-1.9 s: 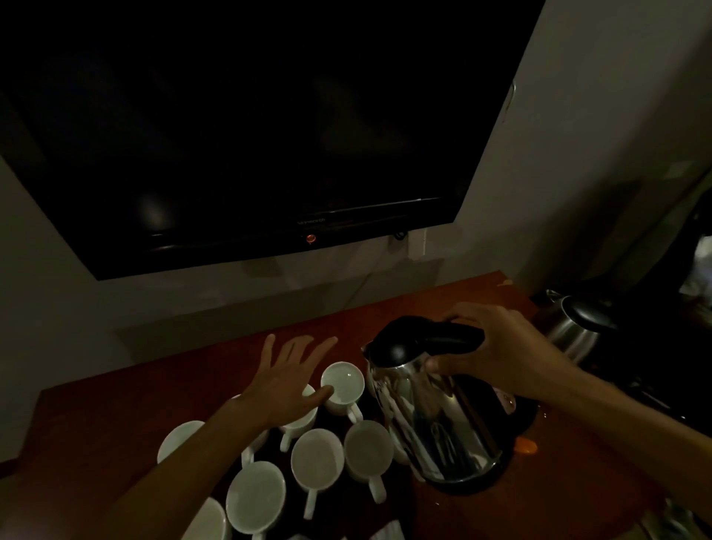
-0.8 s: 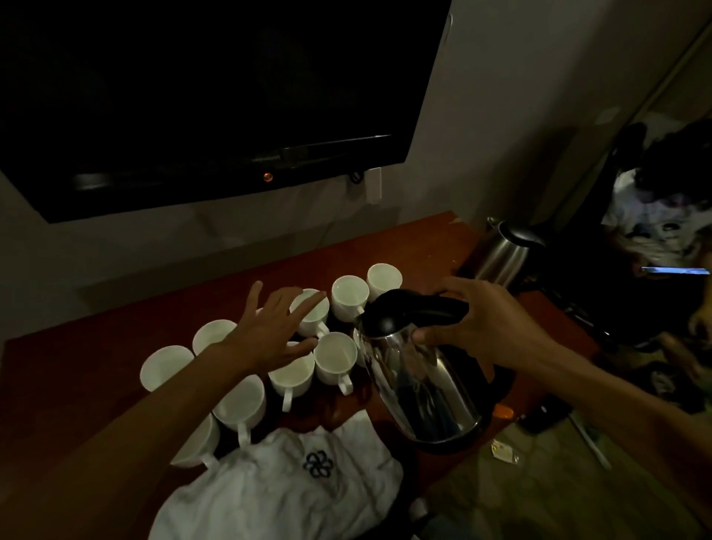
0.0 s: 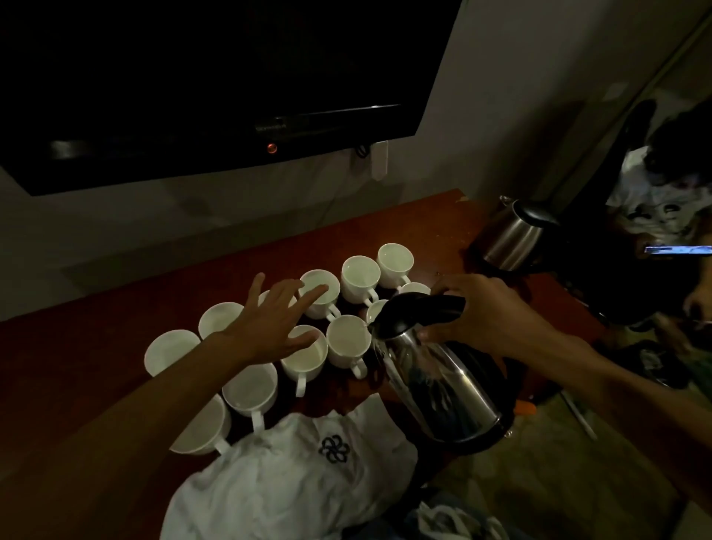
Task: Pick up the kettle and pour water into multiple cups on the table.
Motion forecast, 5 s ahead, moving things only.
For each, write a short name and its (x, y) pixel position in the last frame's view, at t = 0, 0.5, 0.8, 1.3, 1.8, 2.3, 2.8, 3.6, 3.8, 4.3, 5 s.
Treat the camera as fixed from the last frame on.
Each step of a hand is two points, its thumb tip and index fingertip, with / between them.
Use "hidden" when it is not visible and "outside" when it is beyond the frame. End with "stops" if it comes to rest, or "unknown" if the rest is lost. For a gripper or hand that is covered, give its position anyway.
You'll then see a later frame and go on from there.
polished steel kettle with orange switch: (438, 376) (431, 369) (428, 367) (426, 365) (429, 365) (431, 364) (429, 362) (422, 361) (427, 364) (433, 370) (439, 407)
left hand: (319, 330)/(323, 279) (320, 337)/(322, 289) (317, 340)/(317, 290) (313, 342)/(313, 293) (311, 340)/(310, 292) (312, 343)/(313, 294) (313, 348)/(314, 298) (311, 342)/(311, 294) (313, 340)/(314, 290) (318, 328)/(315, 277) (293, 337)/(278, 273)
right hand: (421, 336)/(425, 300) (403, 331)/(407, 295) (398, 333)/(401, 296) (392, 330)/(393, 291) (394, 327)/(394, 292) (393, 327)/(395, 294) (391, 325)/(394, 293) (408, 327)/(414, 291) (417, 328)/(420, 292) (427, 332)/(431, 299) (424, 367)/(428, 320)

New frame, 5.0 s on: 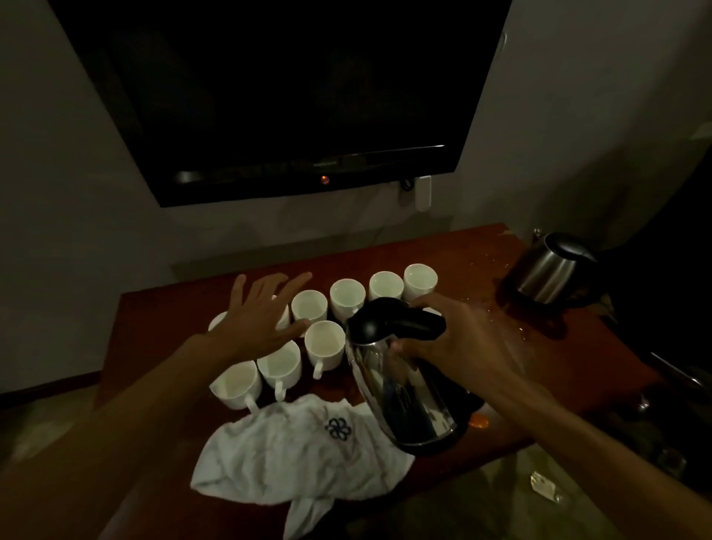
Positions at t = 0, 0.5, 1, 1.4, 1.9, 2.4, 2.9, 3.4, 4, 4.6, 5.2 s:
polished steel kettle with orange switch: (405, 379) (346, 392) (317, 407) (324, 391) (320, 381) (328, 377) stops
left hand: (308, 316)/(304, 267) (271, 322)/(279, 272) (271, 331)/(287, 285) (284, 334)/(302, 293) (287, 335)/(303, 295) (289, 338)/(307, 302) (292, 341)/(310, 306) (290, 342)/(309, 309) (289, 347)/(308, 313) stops
right hand: (395, 343)/(407, 310) (345, 354)/(368, 320) (321, 372)/(349, 346) (326, 354)/(352, 327) (319, 339)/(344, 323) (326, 332)/(349, 314) (324, 332)/(352, 313) (325, 333)/(350, 314) (323, 332)/(348, 313) (323, 335)/(348, 317) (325, 338)/(348, 319)

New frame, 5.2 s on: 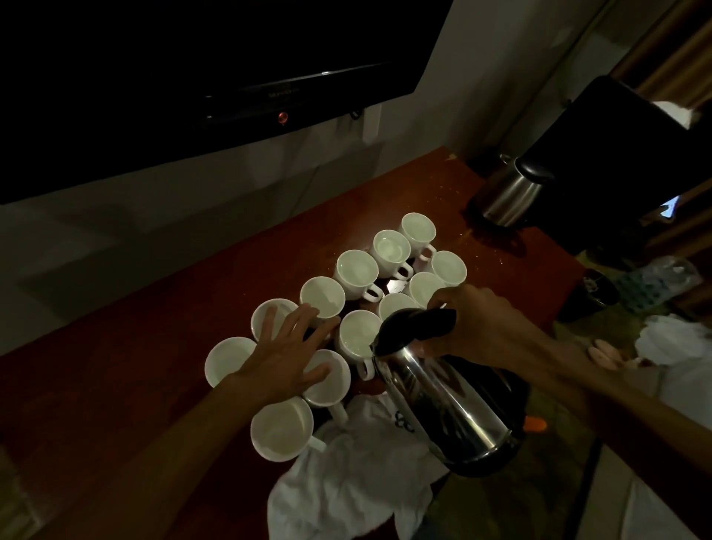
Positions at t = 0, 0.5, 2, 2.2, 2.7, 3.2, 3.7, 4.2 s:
right hand: (415, 347)/(425, 313) (417, 348)/(428, 318) (418, 352)/(429, 319) (417, 352)/(428, 319) (408, 342)/(420, 307) (406, 338)/(420, 304) (405, 335)/(417, 301) (417, 347)/(429, 316)

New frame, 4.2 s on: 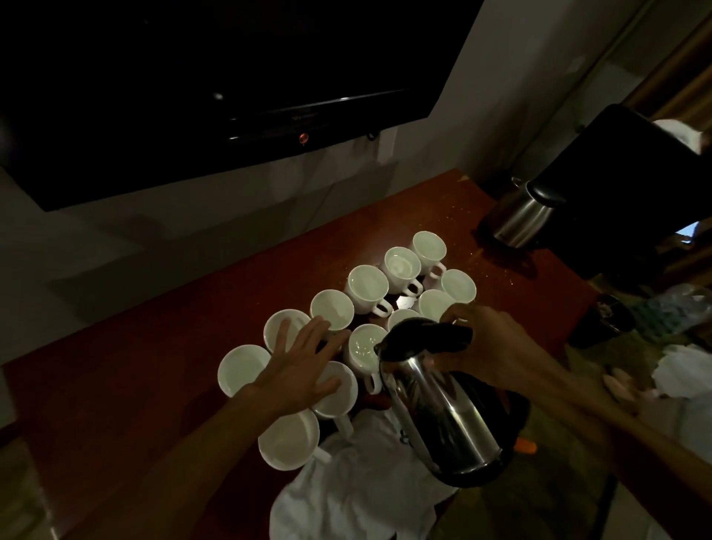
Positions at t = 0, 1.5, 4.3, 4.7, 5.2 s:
polished steel kettle with orange switch: (443, 405) (401, 339) hidden hidden (427, 337)
left hand: (342, 375)/(348, 324) (323, 346)/(319, 299) (305, 343)/(297, 301) (309, 339)/(304, 291) (310, 333)/(303, 281)
right hand: (424, 362)/(436, 332) (360, 300)/(364, 273) unknown

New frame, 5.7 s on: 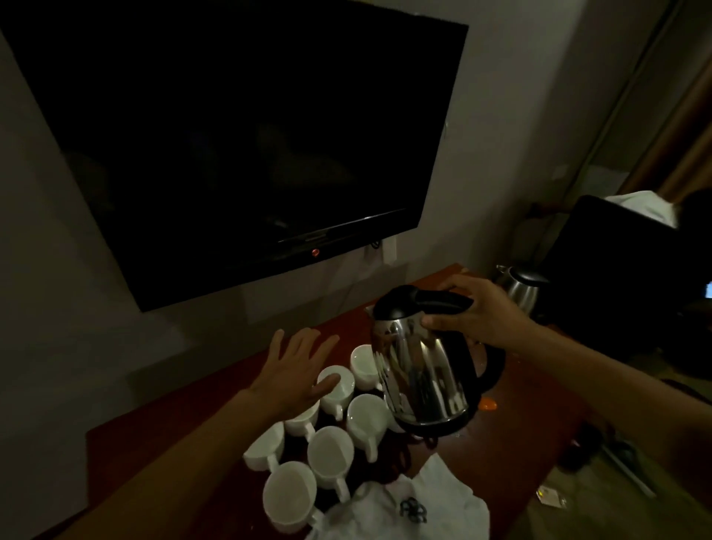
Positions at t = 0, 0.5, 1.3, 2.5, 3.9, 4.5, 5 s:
polished steel kettle with orange switch: (423, 364) (514, 328) (479, 293) (463, 270) stops
brushed steel kettle with black lid: (521, 289) (521, 289) (521, 289) (521, 289) (517, 301) (514, 307) (518, 310)
left hand: (337, 370)/(335, 330) (456, 318)/(445, 287) (481, 282)/(466, 264) (469, 267)/(457, 252) (547, 293)/(540, 264) (534, 301)/(546, 275) (541, 303)/(551, 276)
right hand: (425, 321)/(433, 300) (541, 297)/(550, 276) (497, 274)/(513, 258) (483, 257)/(490, 249) (544, 282)/(546, 273) (539, 283)/(546, 270) (545, 288)/(554, 272)

